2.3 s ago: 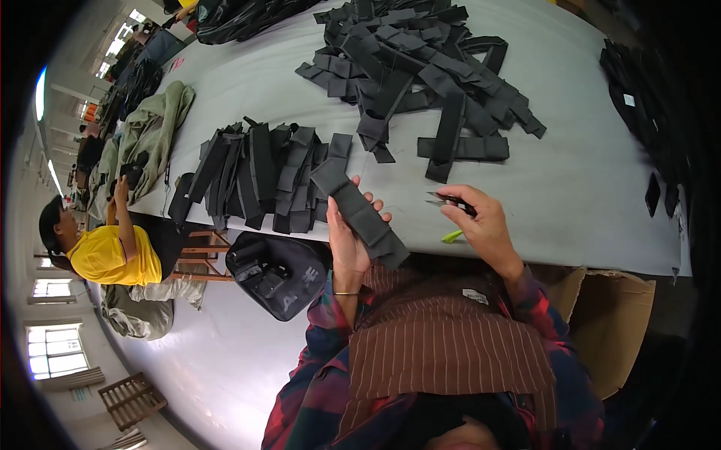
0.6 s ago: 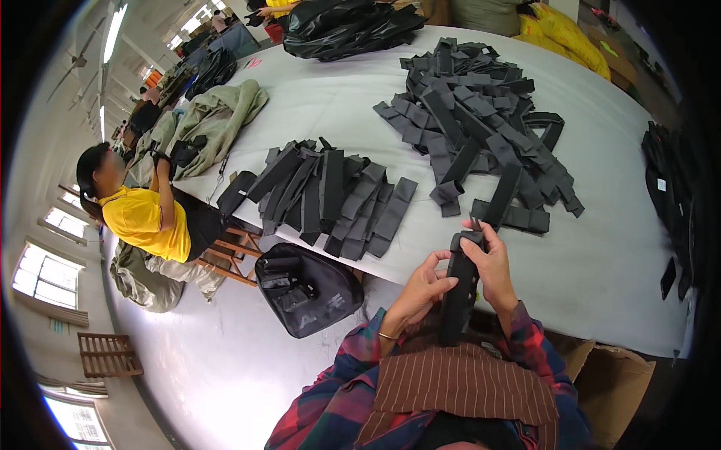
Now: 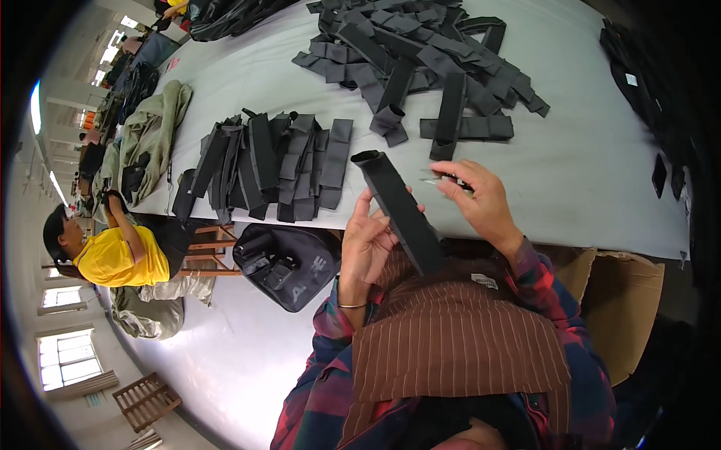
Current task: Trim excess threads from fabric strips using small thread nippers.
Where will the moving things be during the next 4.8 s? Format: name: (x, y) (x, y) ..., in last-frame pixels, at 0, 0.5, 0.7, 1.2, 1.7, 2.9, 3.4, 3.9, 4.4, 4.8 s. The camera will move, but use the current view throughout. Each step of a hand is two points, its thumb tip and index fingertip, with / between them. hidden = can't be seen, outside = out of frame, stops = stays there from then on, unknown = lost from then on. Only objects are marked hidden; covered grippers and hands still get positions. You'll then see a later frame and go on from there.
dark gray stitched fabric strip: (399, 210) (408, 216) (408, 216) (416, 221) (418, 221) (384, 167) (397, 171) (397, 171) (414, 184) (420, 188)
black thread nippers with green ribbon: (447, 179) (425, 189) (435, 187) (412, 200) (455, 204) (459, 183) (448, 178) (437, 193) (439, 163) (442, 155)
left hand: (389, 216)/(385, 182) (398, 218)/(393, 187) (398, 215)/(390, 186) (407, 217)/(396, 188) (416, 224)/(426, 195) (376, 181)/(383, 170) (383, 182)/(396, 174) (390, 183)/(402, 176) (397, 191)/(410, 192) (403, 194)/(415, 203)
right hand: (445, 183)/(440, 165) (430, 194)/(427, 181) (435, 191)/(432, 180) (420, 200)/(420, 193) (445, 210)/(447, 193) (446, 188)/(440, 174) (444, 179)/(434, 172) (440, 199)/(437, 187) (441, 170)/(442, 159) (443, 157)/(444, 149)

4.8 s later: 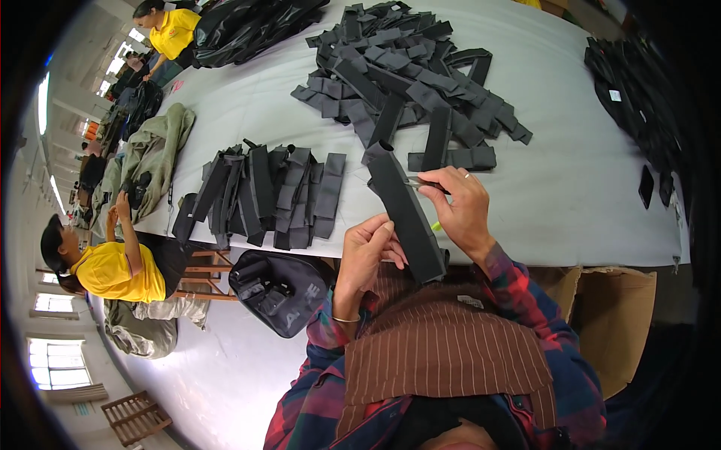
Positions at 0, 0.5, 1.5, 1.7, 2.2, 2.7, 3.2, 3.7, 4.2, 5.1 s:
dark gray stitched fabric strip: (406, 216) (413, 224) (420, 230) (427, 238) (393, 213) (395, 220) (407, 231) (405, 223) (408, 219) (409, 231)
black thread nippers with green ribbon: (426, 184) (409, 203) (435, 173) (436, 187) (410, 246) (417, 244) (409, 212) (400, 189) (424, 181) (419, 213)
left hand: (390, 221)/(401, 230) (398, 227)/(411, 226) (412, 241)/(419, 239) (428, 241)/(428, 237) (366, 212)/(387, 209) (379, 216)/(385, 203) (396, 225)/(397, 209) (404, 232)/(398, 223) (401, 232)/(394, 219) (404, 233)/(396, 197)
right hand: (426, 187)/(427, 179) (414, 204)/(413, 195) (420, 184)/(418, 177) (422, 197)/(423, 193) (419, 232)/(403, 233) (423, 238)/(404, 233) (408, 216)/(403, 202) (395, 196)/(391, 181) (401, 190)/(406, 189) (423, 216)/(422, 205)

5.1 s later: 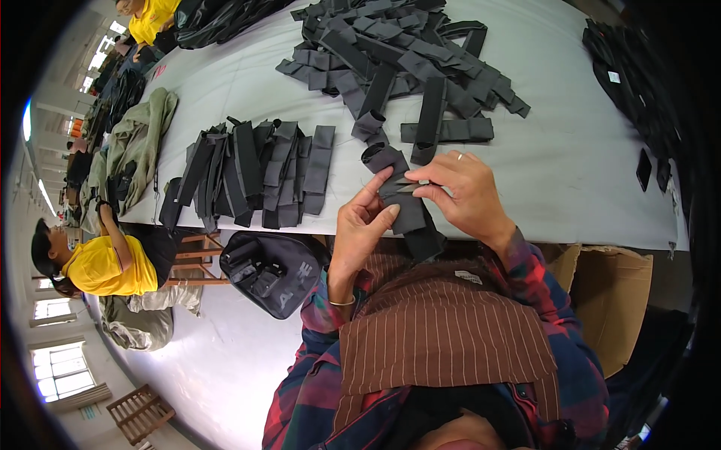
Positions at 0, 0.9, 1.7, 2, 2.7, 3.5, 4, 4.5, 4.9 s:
dark gray stitched fabric strip: (403, 205) (398, 207) (398, 206) (396, 205) (387, 200) (377, 194) (379, 194) (379, 196) (381, 204)
black thread nippers with green ribbon: (415, 184) (431, 180) (426, 184) (421, 185) (419, 187) (434, 181) (428, 185) (428, 193) (428, 200)
left hand: (398, 206)/(388, 169) (388, 211)/(386, 181) (388, 212)/(387, 181) (387, 214)/(387, 183) (376, 200)/(372, 178) (390, 209)/(373, 180) (397, 217)/(364, 185) (401, 213)/(379, 186) (376, 200)/(362, 180)
right hand: (419, 189)/(418, 176) (430, 184)/(431, 175) (430, 188)/(429, 177) (426, 190)/(428, 179) (411, 199)/(405, 181) (431, 193)/(431, 168) (423, 207)/(424, 197) (428, 205)/(428, 203) (434, 203)/(429, 194)

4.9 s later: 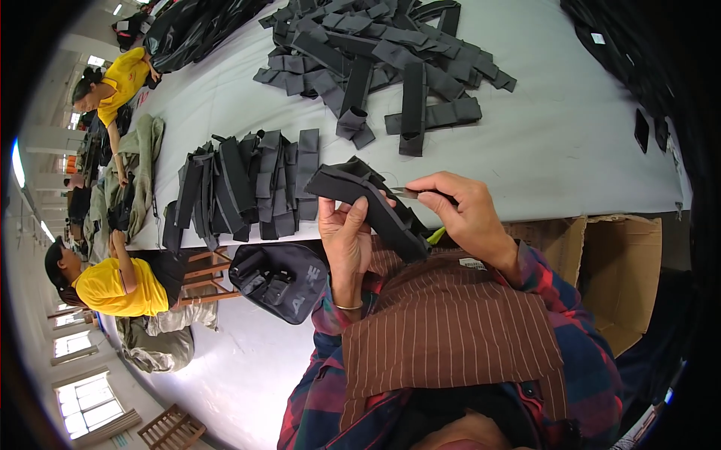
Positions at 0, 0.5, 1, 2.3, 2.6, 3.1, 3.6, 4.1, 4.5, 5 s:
dark gray stitched fabric strip: (370, 204) (377, 210) (383, 207) (416, 202) (403, 199) (414, 207) (409, 203) (402, 211) (396, 211) (400, 214)
black thread nippers with green ribbon: (417, 193) (409, 196) (427, 177) (429, 150) (425, 186) (413, 189) (438, 182) (432, 228) (455, 175) (432, 188)
left hand: (364, 201)/(347, 182) (371, 209)/(371, 209) (384, 214)/(387, 207) (421, 212)/(407, 169) (409, 207)/(390, 168) (415, 210)/(398, 169) (416, 207)/(392, 169) (391, 202)/(394, 188) (379, 194)/(384, 184) (384, 196)/(392, 187)
right hand: (423, 196)/(417, 187) (419, 198)/(411, 191) (416, 185)/(412, 176) (412, 169)/(403, 164) (431, 188)/(427, 169) (420, 192)/(416, 179) (420, 192)/(414, 167) (425, 216)/(411, 211) (438, 193)/(431, 167) (435, 194)/(430, 180)

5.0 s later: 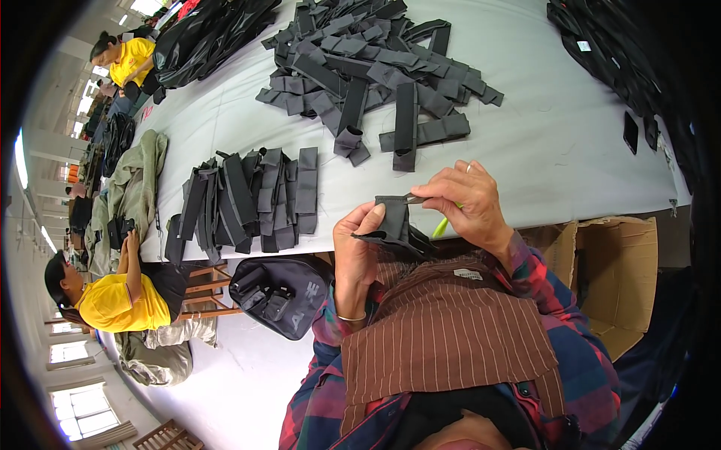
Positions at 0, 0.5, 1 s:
dark gray stitched fabric strip: (394, 225) (381, 203) (387, 209)
black thread nippers with green ribbon: (422, 198) (441, 197) (450, 170)
left hand: (379, 208)/(386, 200) (380, 223)/(359, 223) (385, 227)/(365, 227)
right hand: (426, 204)/(420, 191) (425, 213)/(420, 185) (425, 187)/(425, 178)

